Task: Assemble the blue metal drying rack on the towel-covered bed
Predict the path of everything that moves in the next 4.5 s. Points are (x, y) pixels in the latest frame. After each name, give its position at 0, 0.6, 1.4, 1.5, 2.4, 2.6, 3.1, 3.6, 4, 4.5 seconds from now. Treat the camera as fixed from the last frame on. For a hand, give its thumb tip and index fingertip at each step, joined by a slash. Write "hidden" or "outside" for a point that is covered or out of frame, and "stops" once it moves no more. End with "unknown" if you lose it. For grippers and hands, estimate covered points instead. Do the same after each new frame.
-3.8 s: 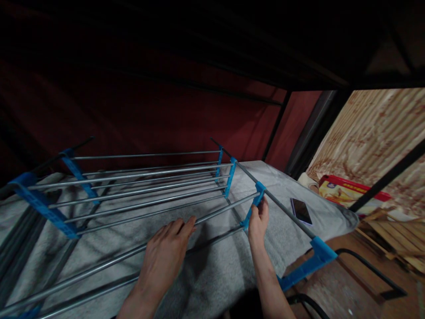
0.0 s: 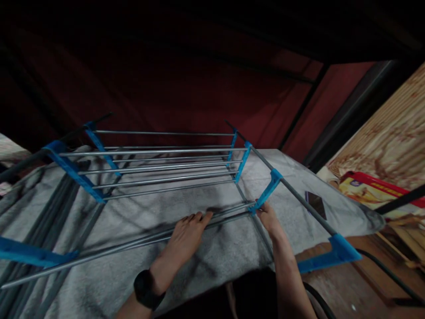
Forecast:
silver metal rod: (179, 230) (181, 228) (180, 228) (180, 228) (184, 232) (184, 234) (171, 243) (183, 238) (185, 235) (185, 233)
metal rack frame with blue brackets: (176, 188) (178, 186) (178, 185) (177, 185) (169, 194) (169, 194) (169, 194) (173, 192) stops
left hand: (194, 227)/(213, 214) (195, 225)/(214, 213) (197, 225)/(214, 213) (197, 225)/(214, 213) (200, 229)/(209, 220) (193, 230)/(204, 217) (85, 254)/(100, 241) outside/(28, 257) outside/(47, 248) outside/(28, 258)
right hand: (257, 210)/(255, 203) (257, 211)/(254, 207) (258, 212)/(254, 205) (258, 212)/(254, 205) (246, 220)/(245, 219) (229, 228)/(230, 232) (176, 259)/(173, 258) (142, 252)/(133, 248) (135, 252)/(134, 249) (137, 249)/(137, 246)

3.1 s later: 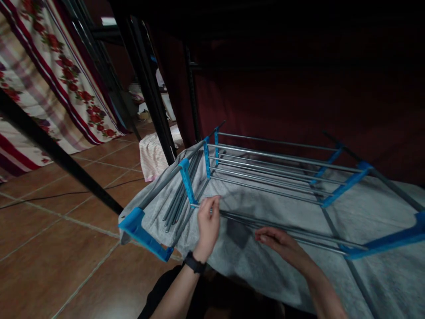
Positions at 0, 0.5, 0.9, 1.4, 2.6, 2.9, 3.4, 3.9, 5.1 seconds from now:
silver metal rod: (262, 223) (263, 226) (266, 225) (267, 224) (268, 218) (268, 219) (268, 218) (268, 219) (264, 211)
left hand: (217, 200)/(221, 197) (184, 188)/(189, 190) (179, 181)/(194, 189) (178, 181)/(189, 191) (182, 181)/(196, 190) stops
right hand: (262, 238)/(256, 237) (233, 219)/(226, 213) (230, 217)/(227, 214) (232, 215)/(229, 213) (234, 212)/(232, 208) (234, 212)/(232, 208) (234, 212)/(232, 208) (234, 211)/(232, 208) (255, 212)/(254, 207)

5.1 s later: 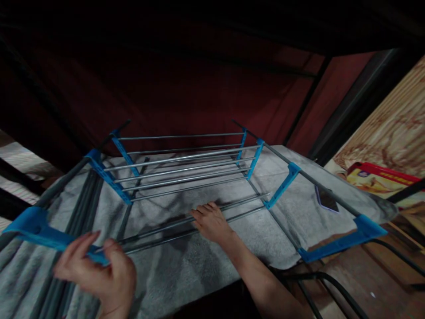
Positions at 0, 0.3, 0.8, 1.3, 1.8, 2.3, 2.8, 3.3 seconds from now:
silver metal rod: (203, 215) (193, 219) (197, 219) (203, 217) (198, 216) (205, 217) stops
right hand: (193, 223)/(192, 218) (209, 218)/(200, 212) (286, 212)/(284, 208) unknown

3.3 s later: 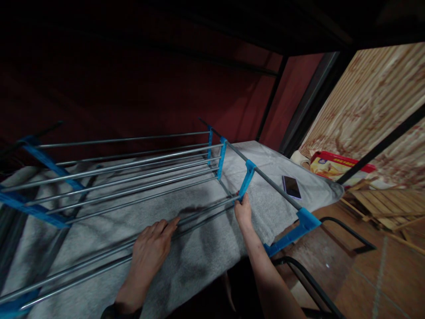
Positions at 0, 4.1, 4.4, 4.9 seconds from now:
metal rack frame with blue brackets: (161, 193) (148, 203) stops
left hand: (170, 231)/(178, 220) (14, 301)/(15, 300) (12, 301)/(16, 302) outside

